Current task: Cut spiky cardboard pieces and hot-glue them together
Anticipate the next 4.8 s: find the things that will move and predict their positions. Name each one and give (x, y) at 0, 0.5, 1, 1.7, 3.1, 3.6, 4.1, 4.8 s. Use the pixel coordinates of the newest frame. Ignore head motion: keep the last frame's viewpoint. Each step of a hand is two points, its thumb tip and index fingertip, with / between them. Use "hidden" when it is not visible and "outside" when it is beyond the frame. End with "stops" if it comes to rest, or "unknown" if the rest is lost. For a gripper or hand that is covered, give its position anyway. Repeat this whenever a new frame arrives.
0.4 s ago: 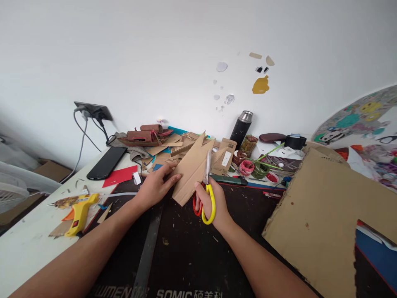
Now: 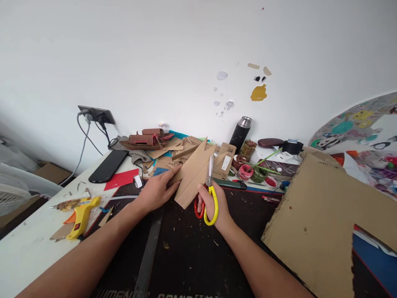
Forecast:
left hand: (177, 181)/(181, 166) (178, 180)/(182, 168) (178, 180)/(178, 174) (177, 182)/(181, 171) (188, 189)/(183, 193) (186, 185)/(185, 183) (179, 185)/(179, 178) (179, 184)/(175, 182)

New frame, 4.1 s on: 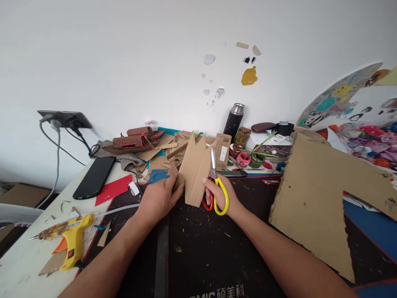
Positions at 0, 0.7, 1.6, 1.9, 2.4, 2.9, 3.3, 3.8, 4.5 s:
left hand: (180, 184)/(178, 177) (179, 183)/(175, 182) (179, 182)/(176, 178) (179, 183)/(175, 181) (181, 183)/(182, 182) (182, 183)/(178, 185) (180, 185)/(174, 186) (181, 185)/(176, 186) (180, 187)/(179, 186)

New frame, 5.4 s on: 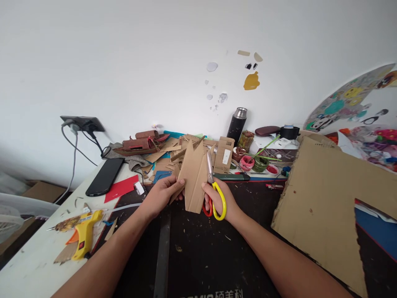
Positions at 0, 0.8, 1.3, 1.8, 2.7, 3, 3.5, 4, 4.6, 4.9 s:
spiky crown-shaped cardboard piece: (194, 174) (198, 165) (204, 171) (196, 171) (194, 176) (193, 177) (171, 167) (169, 165) (167, 165) (174, 167)
left hand: (189, 179)/(184, 191) (182, 184)/(191, 169) (198, 198)/(205, 179) (181, 176)/(180, 165) (196, 184)/(196, 191) (195, 183)/(193, 189) (172, 169)/(175, 170) (168, 169)/(172, 169) (167, 169)/(169, 169) (177, 170)/(178, 173)
right hand: (200, 183)/(204, 189) (202, 180)/(199, 186) (204, 176)/(205, 189) (198, 181)/(204, 191) (204, 178)/(208, 185) (202, 178)/(206, 185) (202, 177)/(199, 189) (211, 173)/(196, 179) (201, 177)/(190, 189) (200, 176)/(194, 186)

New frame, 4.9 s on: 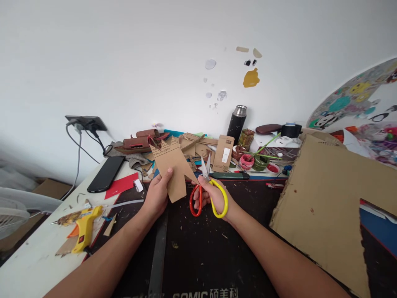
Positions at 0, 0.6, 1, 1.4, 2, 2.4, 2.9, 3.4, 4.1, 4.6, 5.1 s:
spiky crown-shaped cardboard piece: (172, 166) (174, 166) (174, 165) (174, 165) (174, 164) (166, 162) (160, 159) (169, 159) (155, 153) (173, 160) (187, 164)
left hand: (175, 168)/(176, 171) (176, 168)/(178, 171) (176, 168)/(179, 171) (176, 168)/(179, 170) (176, 167)/(178, 171) (169, 165)/(170, 170) (166, 163)/(168, 168) (174, 165)/(173, 175) (163, 161)/(161, 171) (175, 167)/(168, 180) (184, 174)/(181, 187)
right hand: (197, 174)/(192, 184) (195, 178)/(190, 187) (195, 179)/(191, 188) (194, 180)/(191, 189) (193, 179)/(190, 190) (192, 179)/(187, 190) (195, 177)/(188, 187) (194, 178)/(189, 187) (193, 180)/(188, 190) (204, 171)/(196, 181) (201, 174)/(204, 181)

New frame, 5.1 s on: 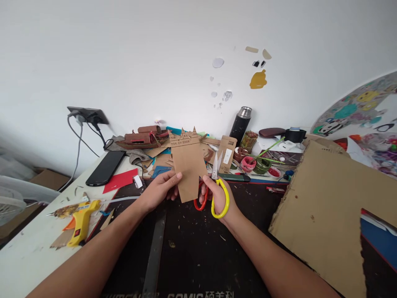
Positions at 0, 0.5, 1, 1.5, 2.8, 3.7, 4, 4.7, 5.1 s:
spiky crown-shaped cardboard piece: (188, 162) (153, 141) (159, 139) (185, 129) (193, 133) stops
scissors with red and yellow handles: (213, 182) (204, 189) (194, 196) (198, 194) stops
left hand: (185, 173)/(180, 186) (157, 154)/(157, 164) (155, 154)/(156, 165) (178, 141)/(173, 153) (182, 147)/(176, 159) stops
right hand: (202, 174)/(204, 181) (191, 184)/(192, 190) (184, 194)/(180, 203) (187, 190)/(185, 199) (187, 188)/(186, 197) (187, 189)/(185, 198) (187, 188)/(185, 197) (187, 189)/(186, 198) (187, 189)/(189, 200)

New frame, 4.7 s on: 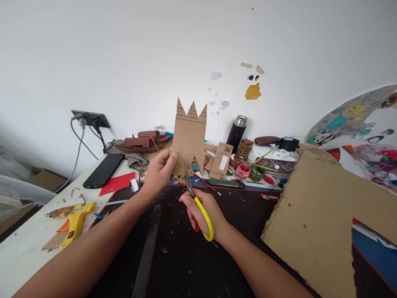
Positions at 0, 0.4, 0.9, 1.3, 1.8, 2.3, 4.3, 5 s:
right hand: (181, 194)/(181, 203) (182, 194)/(184, 205) (183, 195)/(185, 206) (184, 195)/(185, 207) (182, 197)/(185, 206) (176, 203)/(182, 201) unknown

